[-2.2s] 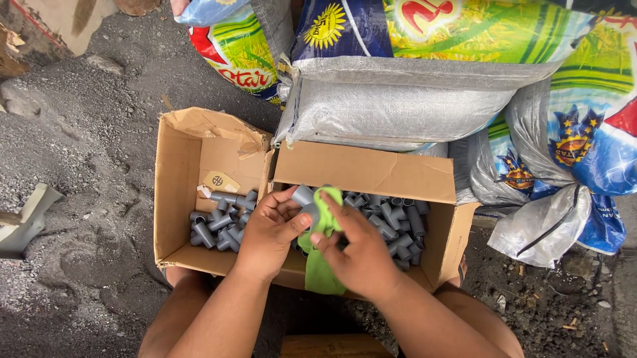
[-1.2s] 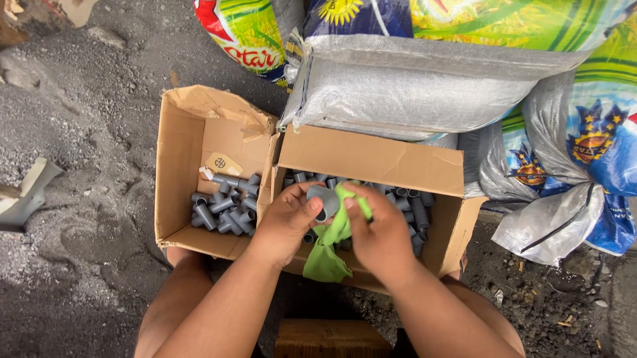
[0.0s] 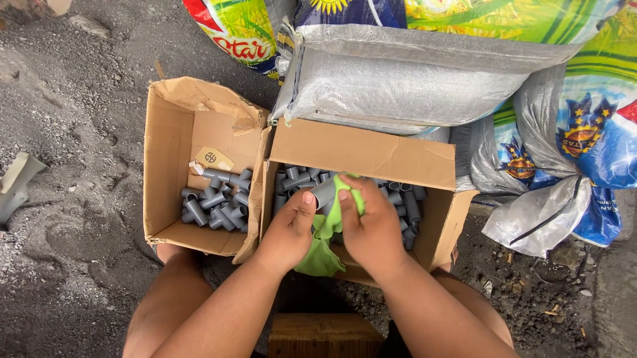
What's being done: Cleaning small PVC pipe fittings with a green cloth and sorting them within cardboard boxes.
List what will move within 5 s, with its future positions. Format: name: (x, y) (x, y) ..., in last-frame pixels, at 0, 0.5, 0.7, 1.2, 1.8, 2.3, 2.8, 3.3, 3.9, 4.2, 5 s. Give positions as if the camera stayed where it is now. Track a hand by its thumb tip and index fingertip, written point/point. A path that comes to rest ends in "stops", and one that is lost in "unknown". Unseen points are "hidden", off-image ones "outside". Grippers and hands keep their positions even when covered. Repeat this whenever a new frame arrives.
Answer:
green cloth: (328, 229) (327, 231) (326, 235) (324, 235) (342, 214) (415, 206) (519, 218) (519, 230) (434, 227) (394, 225) (323, 196)
gray PVC tee fitting: (323, 194) (321, 193) (316, 187) (309, 185) (243, 204) (198, 178) stops
gray PVC tee fitting: hidden hidden hidden hidden hidden hidden hidden hidden (351, 194) (343, 200) (305, 190)
left hand: (308, 195)/(322, 187) (303, 196)/(324, 178) (303, 196)/(312, 177) (298, 192)/(300, 182) (248, 211)/(232, 207) (267, 226)/(251, 206) (335, 211)/(324, 192) (302, 213)/(305, 194) (348, 187)/(350, 166) (334, 196)/(335, 172) (279, 180)/(301, 176)
right hand: (348, 191)/(340, 173) (345, 193)/(336, 179) (336, 196)/(332, 184) (328, 200)/(323, 189) (388, 161)/(377, 163) (468, 170)/(469, 175) (604, 207)/(600, 203) (588, 212)/(586, 203) (437, 205)/(439, 189) (390, 214)/(390, 188) (326, 186)/(322, 175)

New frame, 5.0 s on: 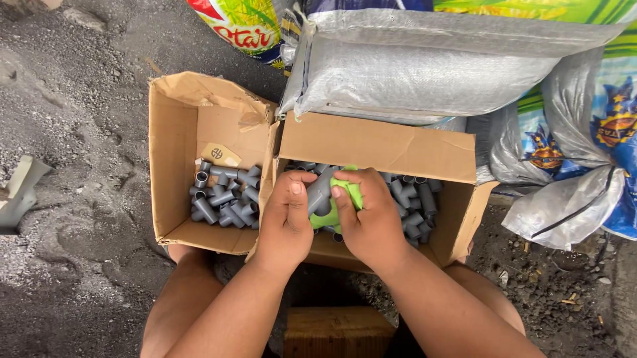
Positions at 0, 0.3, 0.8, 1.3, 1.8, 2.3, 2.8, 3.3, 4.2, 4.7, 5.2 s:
green cloth: (338, 197) (321, 211) (337, 204) (353, 201) (361, 197) (347, 208) (346, 206) (340, 218) (333, 211) (341, 208) (361, 201)
gray PVC tee fitting: (320, 192) (311, 190) (318, 202) (329, 195) (332, 191) (319, 203) (323, 208) (316, 206) (311, 215) (317, 219) (315, 194)
left hand: (292, 182)/(315, 176) (280, 183)/(303, 181) (286, 192)/(312, 192) (313, 205)/(327, 184) (330, 202)/(322, 180) (319, 213)/(321, 177) (321, 228)/(318, 170) (318, 232)/(319, 174) (307, 226)/(298, 172) (302, 218)/(311, 169) (314, 199)/(313, 162)
right hand: (341, 187)/(336, 174) (312, 214)/(313, 199) (331, 206)/(335, 196) (347, 196)/(346, 184) (357, 200)/(353, 175) (345, 208)/(334, 190) (344, 206)/(340, 180) (337, 219)/(325, 198) (331, 207)/(322, 193) (339, 203)/(332, 188) (362, 189)/(356, 174)

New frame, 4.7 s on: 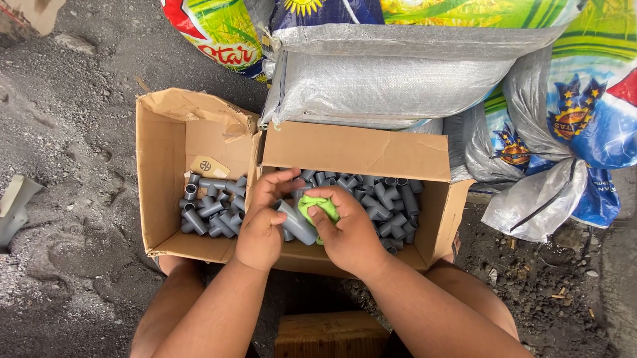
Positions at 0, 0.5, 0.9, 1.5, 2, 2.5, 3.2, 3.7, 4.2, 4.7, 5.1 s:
green cloth: (317, 209) (335, 201) (327, 205) (327, 211) (337, 218) (337, 220) (342, 214) (345, 214) (336, 210) (340, 205) (336, 221)
gray PVC tee fitting: (297, 221) (295, 197) (294, 199) (292, 198) (303, 205) (305, 195) (308, 203) (298, 192) (305, 199) (308, 210) (312, 211)
left hand: (281, 220)/(290, 174) (293, 201)/(291, 167) (291, 200)/(287, 165) (289, 204)/(287, 162) (308, 218)/(313, 209) (308, 204)/(303, 171) (317, 214)/(318, 191) (306, 195)/(304, 171) (314, 206)/(314, 177) (308, 221)/(320, 192) (308, 219)/(323, 199)
right hand: (315, 203)/(308, 190) (335, 189)/(329, 175) (320, 198)/(318, 187) (324, 210)/(312, 202) (333, 209)/(330, 194) (337, 207)/(335, 192) (341, 206)/(339, 192) (349, 187)/(348, 173) (340, 191)/(333, 174) (333, 211)/(321, 211) (330, 214)/(339, 202)

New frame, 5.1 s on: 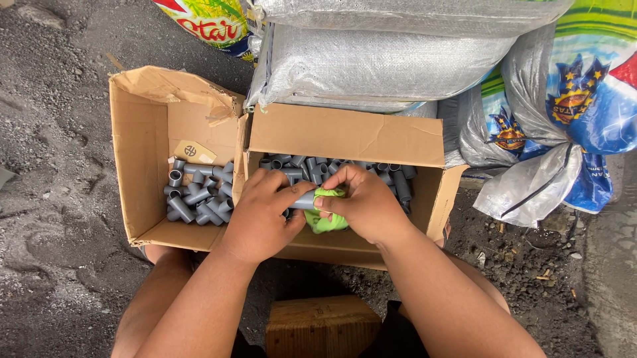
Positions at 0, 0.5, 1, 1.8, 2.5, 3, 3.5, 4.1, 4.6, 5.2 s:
green cloth: (326, 210) (320, 215) (327, 197) (320, 202) (319, 202) (319, 206) (321, 210) (333, 225) (359, 261) (331, 237)
gray PVC tee fitting: (302, 200) (297, 195) (281, 175) (291, 194) (292, 182) (295, 179) (302, 193) (314, 225) (324, 253) (313, 192)
left hand: (298, 208)/(313, 187) (295, 206)/(307, 182) (291, 179)/(283, 163) (305, 198)/(305, 175) (292, 190)/(292, 165) (308, 187)/(292, 182) (303, 176)/(304, 194) (304, 209)/(318, 239) (303, 237)/(323, 281) (300, 177)/(309, 201)
right hand: (320, 202)/(329, 190) (322, 204)/(329, 190) (330, 185)/(330, 159) (323, 188)/(313, 172) (331, 177)/(322, 165) (329, 187)/(323, 171) (327, 201)/(325, 182) (332, 224)/(330, 202) (350, 255)/(353, 230) (331, 213)/(327, 191)

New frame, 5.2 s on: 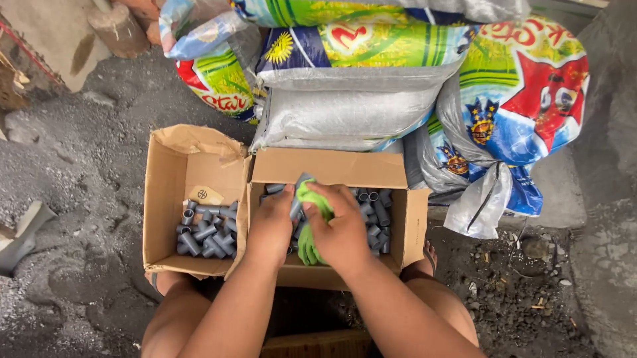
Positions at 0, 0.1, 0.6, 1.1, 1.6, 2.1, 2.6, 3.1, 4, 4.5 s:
green cloth: (312, 221) (299, 218) (309, 211) (319, 201) (325, 198) (325, 211) (364, 225) (342, 241) (317, 268) (328, 269)
gray PVC tee fitting: (300, 196) (299, 190) (306, 187) (305, 192) (311, 192) (316, 208) (363, 213) (330, 229) (291, 249) (303, 244)
left hand: (289, 182)/(297, 205) (281, 188)/(291, 203) (296, 182)/(304, 216) (293, 181)/(298, 217) (296, 182)/(306, 221) (308, 195)/(314, 233) (358, 202)/(352, 234) (323, 221)/(327, 250) (288, 256)/(286, 271) (313, 256)/(298, 254)
right hand: (311, 204)/(307, 185) (298, 217)/(292, 200) (308, 210)/(305, 190) (324, 199)/(325, 179) (324, 205)/(325, 181) (324, 215)/(322, 194) (365, 232)/(366, 210) (344, 242)/(337, 224) (322, 251)/(311, 226) (331, 260)/(331, 240)

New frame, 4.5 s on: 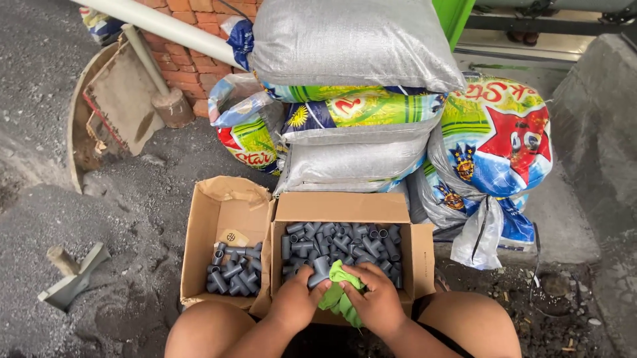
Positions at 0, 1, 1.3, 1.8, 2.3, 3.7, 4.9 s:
green cloth: (341, 291) (335, 289) (329, 284) (337, 284) (342, 282) (340, 280) (332, 285)
left hand: (328, 281)/(315, 281) (323, 280)/(314, 269) (326, 276)/(319, 270) (333, 273)/(324, 269) (332, 276)/(320, 266) (331, 274)/(321, 267) (326, 274)/(318, 272)
right hand: (343, 284)/(343, 266) (332, 276)/(329, 260) (327, 274)/(323, 259) (335, 270)/(330, 255) (339, 266)/(338, 251) (337, 263)/(337, 247) (333, 273)/(327, 256)

